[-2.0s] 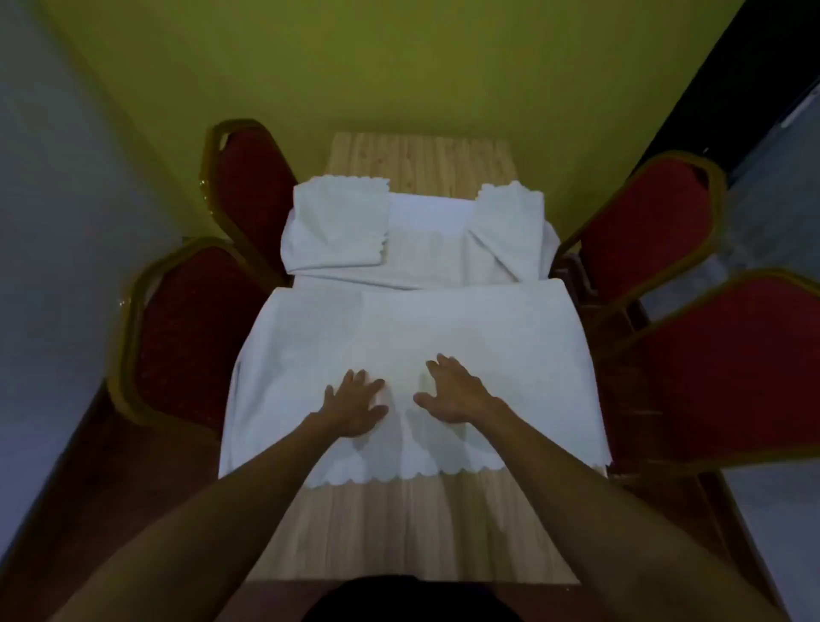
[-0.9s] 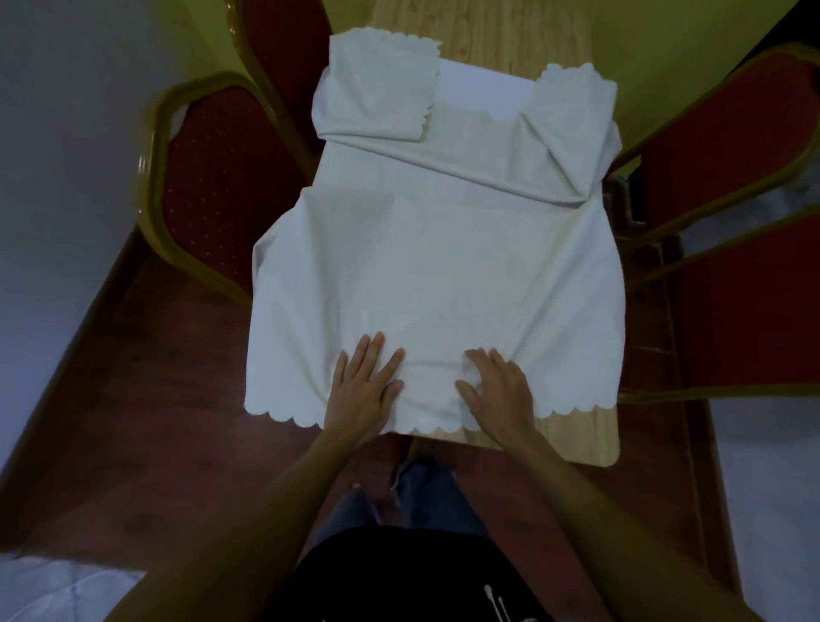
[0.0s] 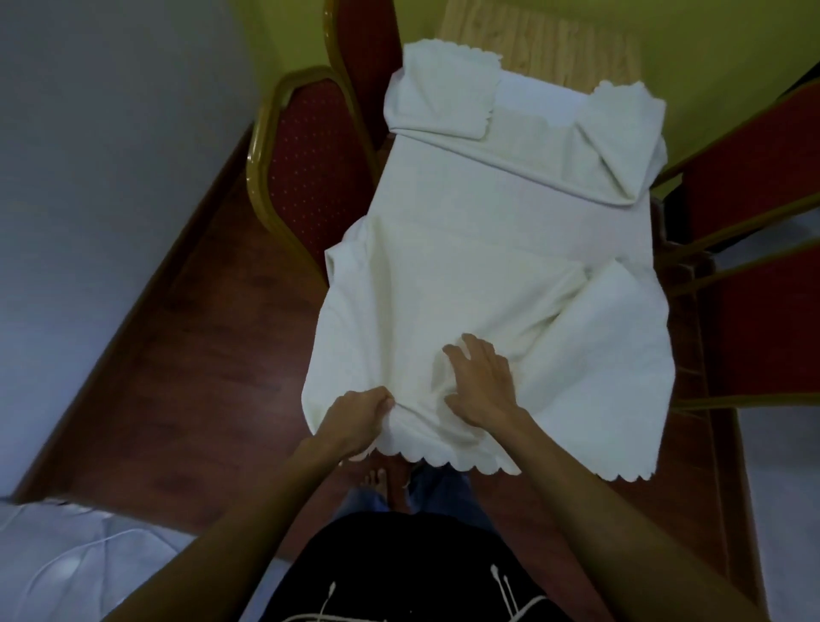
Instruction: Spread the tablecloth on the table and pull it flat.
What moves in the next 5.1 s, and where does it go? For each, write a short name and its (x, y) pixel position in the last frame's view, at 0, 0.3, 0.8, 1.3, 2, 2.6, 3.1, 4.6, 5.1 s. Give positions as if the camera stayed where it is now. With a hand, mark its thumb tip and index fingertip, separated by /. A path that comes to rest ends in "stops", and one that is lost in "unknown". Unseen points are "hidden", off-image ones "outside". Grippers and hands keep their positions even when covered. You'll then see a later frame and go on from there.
white scalloped tablecloth: (500, 257) (501, 264) (499, 278) (493, 285) (507, 260) (535, 268) (540, 274) (533, 262) (530, 263)
left hand: (387, 396)/(386, 404) (377, 391)/(366, 404) (345, 357)/(318, 350) (331, 386)/(312, 352) (502, 417)/(515, 378) (510, 427)/(524, 395) (560, 462)/(579, 426) (511, 463)/(509, 397) (477, 451)/(490, 391)
right hand: (451, 393)/(448, 345) (444, 423)/(455, 426) (444, 458)/(457, 463) (447, 486)/(456, 486) (591, 412)/(591, 411) (628, 379)/(630, 374) (678, 512)/(667, 499) (534, 466)/(551, 400) (513, 435)/(534, 386)

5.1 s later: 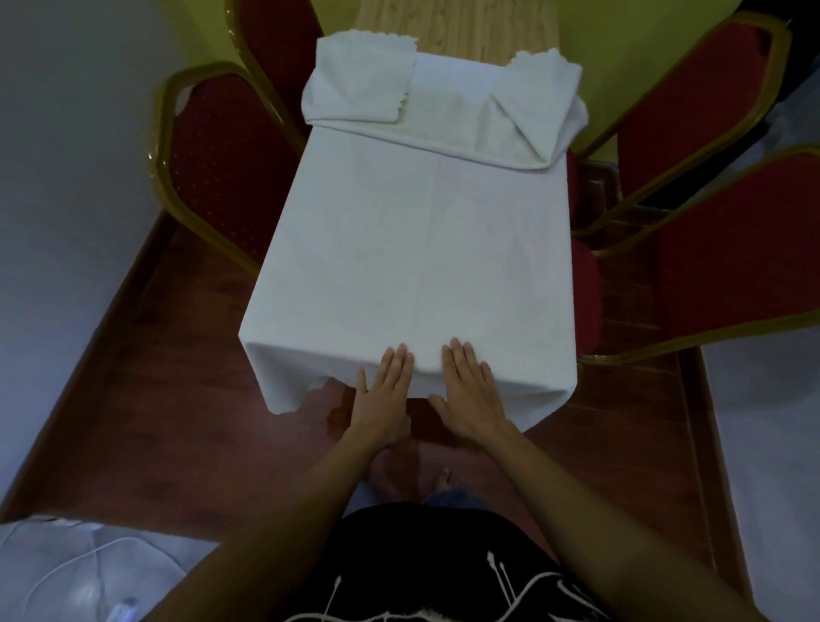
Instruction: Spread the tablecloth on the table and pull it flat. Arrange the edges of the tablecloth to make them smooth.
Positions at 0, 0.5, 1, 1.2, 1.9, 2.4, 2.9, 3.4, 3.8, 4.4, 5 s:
white scalloped tablecloth: (429, 224) (416, 234) (387, 234) (377, 224) (326, 129) (289, 75) (355, 82) (373, 29) outside outside outside
left hand: (399, 411)/(407, 353) (277, 387)/(263, 337) (218, 345)/(224, 314) (217, 318)/(230, 292) (177, 81)/(204, 68) (223, 23)/(247, 23) (297, 7)/(317, 13) outside outside outside outside
right hand: (431, 392)/(450, 343) (350, 380)/(358, 341) (264, 349)/(267, 311) (251, 319)/(256, 283) (216, 119)/(230, 126) (246, 61)/(268, 69) (344, 75)/(375, 91) (355, 15)/(365, 20) outside outside outside/(364, 4)

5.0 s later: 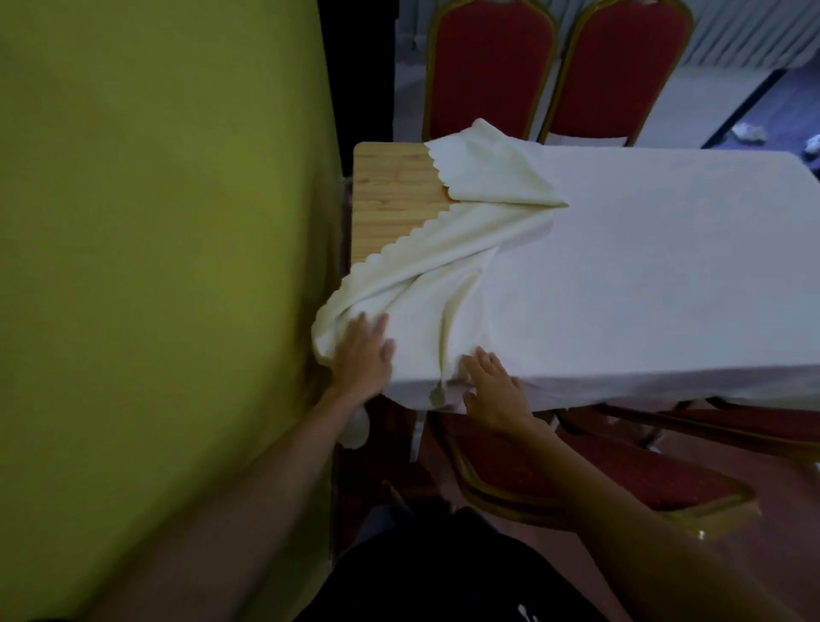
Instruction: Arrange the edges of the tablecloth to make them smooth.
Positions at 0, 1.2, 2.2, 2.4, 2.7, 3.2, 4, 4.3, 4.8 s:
white scalloped tablecloth: (583, 269) (595, 259) (529, 218) (507, 207) (493, 201) (481, 202) (478, 209) (476, 194) (481, 217)
left hand: (389, 340)/(379, 315) (475, 286)/(472, 261) (350, 156)/(328, 148) (370, 133)/(355, 143) (353, 146)/(348, 150) (345, 159)/(355, 151) (341, 165)/(348, 170) (354, 159)/(359, 151) (346, 164)/(347, 162)
right hand: (469, 392)/(466, 359) (507, 338)/(502, 306) (436, 210)/(455, 185) (405, 216)/(430, 180) (382, 216)/(404, 172) (362, 217)/(387, 181) (379, 224)/(402, 200) (387, 231)/(407, 224) (392, 260)/(414, 237)

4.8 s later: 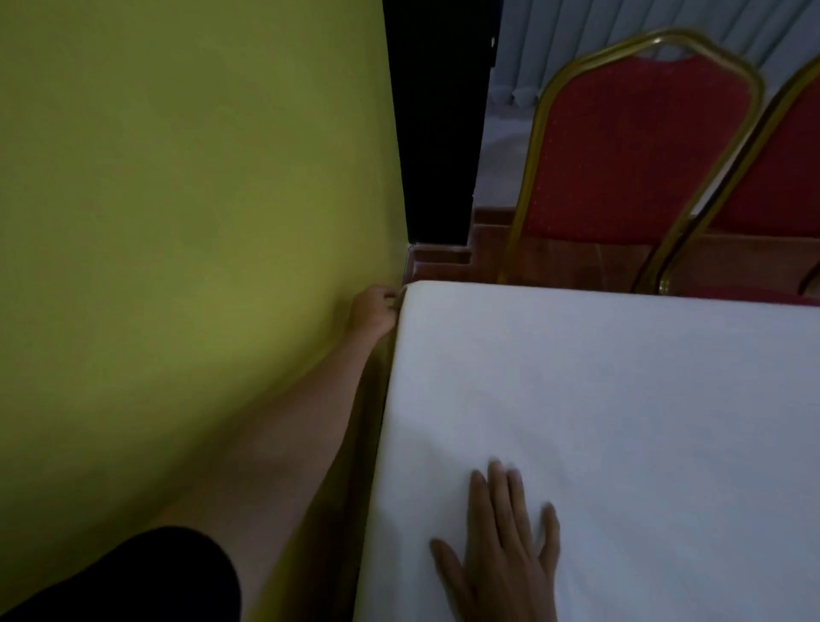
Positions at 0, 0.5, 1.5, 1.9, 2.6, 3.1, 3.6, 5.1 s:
white scalloped tablecloth: (609, 455) (690, 615) outside outside outside outside outside (645, 500)
left hand: (395, 301)/(397, 294) (392, 596)/(364, 535) outside outside outside outside outside (467, 388)/(461, 351)
right hand: (439, 537)/(482, 476) outside outside outside outside outside outside (490, 505)/(514, 454)

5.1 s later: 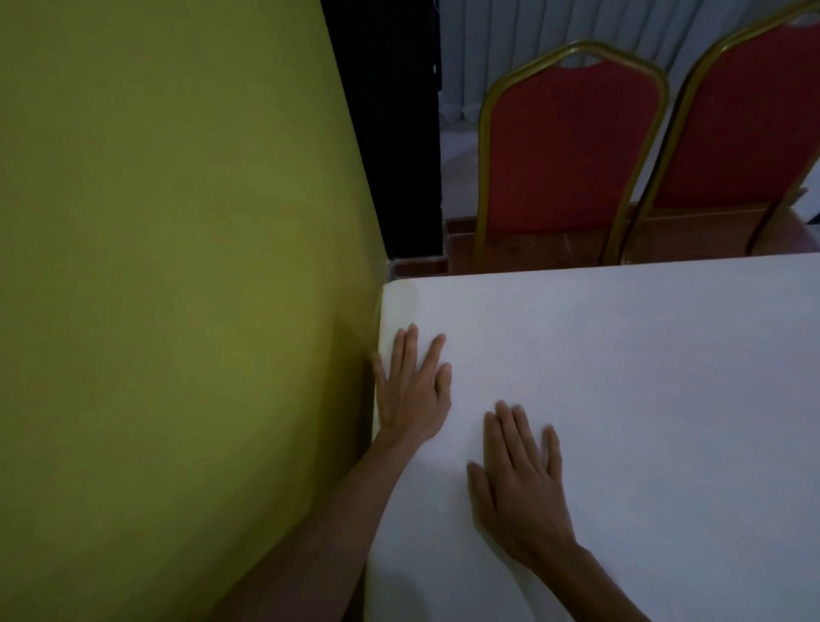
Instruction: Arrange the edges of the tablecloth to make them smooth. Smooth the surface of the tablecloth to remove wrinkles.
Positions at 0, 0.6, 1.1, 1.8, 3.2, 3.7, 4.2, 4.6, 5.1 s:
white scalloped tablecloth: (609, 436) (618, 417) (694, 486) outside outside outside outside outside outside
left hand: (444, 364)/(436, 334) (402, 294)/(390, 277) (472, 368)/(455, 334) outside outside outside outside outside outside
right hand: (476, 465)/(494, 418) (451, 407)/(471, 366) (516, 545)/(547, 494) outside outside unknown

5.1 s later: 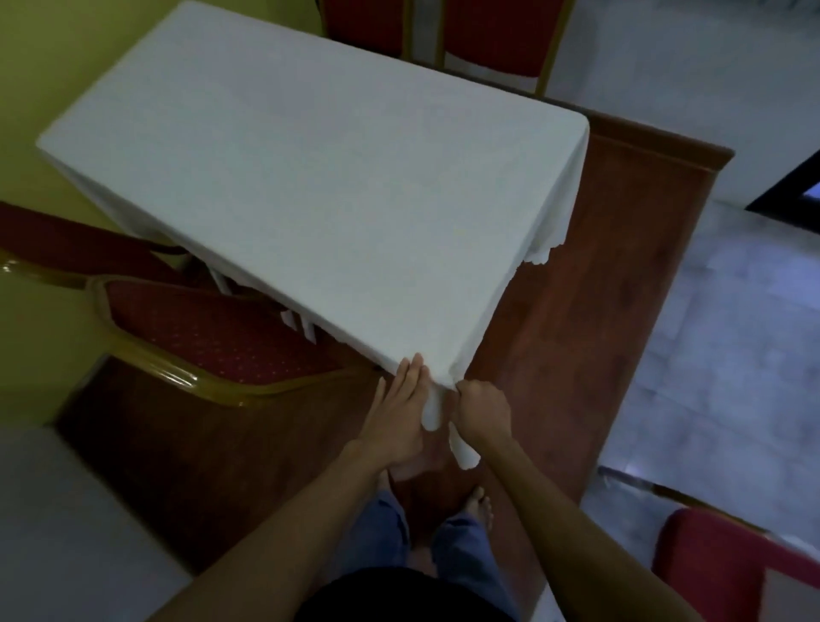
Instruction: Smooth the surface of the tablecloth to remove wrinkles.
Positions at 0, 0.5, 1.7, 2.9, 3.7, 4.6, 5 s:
white scalloped tablecloth: (327, 192) (336, 201) (338, 136) (407, 103) (387, 124) (378, 149) (391, 144)
left hand: (417, 418)/(422, 361) (419, 423)/(422, 364) (496, 205)/(480, 192) (587, 138)/(561, 124) (484, 205)/(455, 204) (435, 312)/(401, 320) (462, 333)/(428, 359)
right hand: (469, 403)/(464, 412) (473, 403)/(471, 400) (534, 201)/(523, 182) (592, 137)/(601, 137) (538, 152)/(518, 138) (478, 259)/(448, 242) (491, 265)/(460, 247)

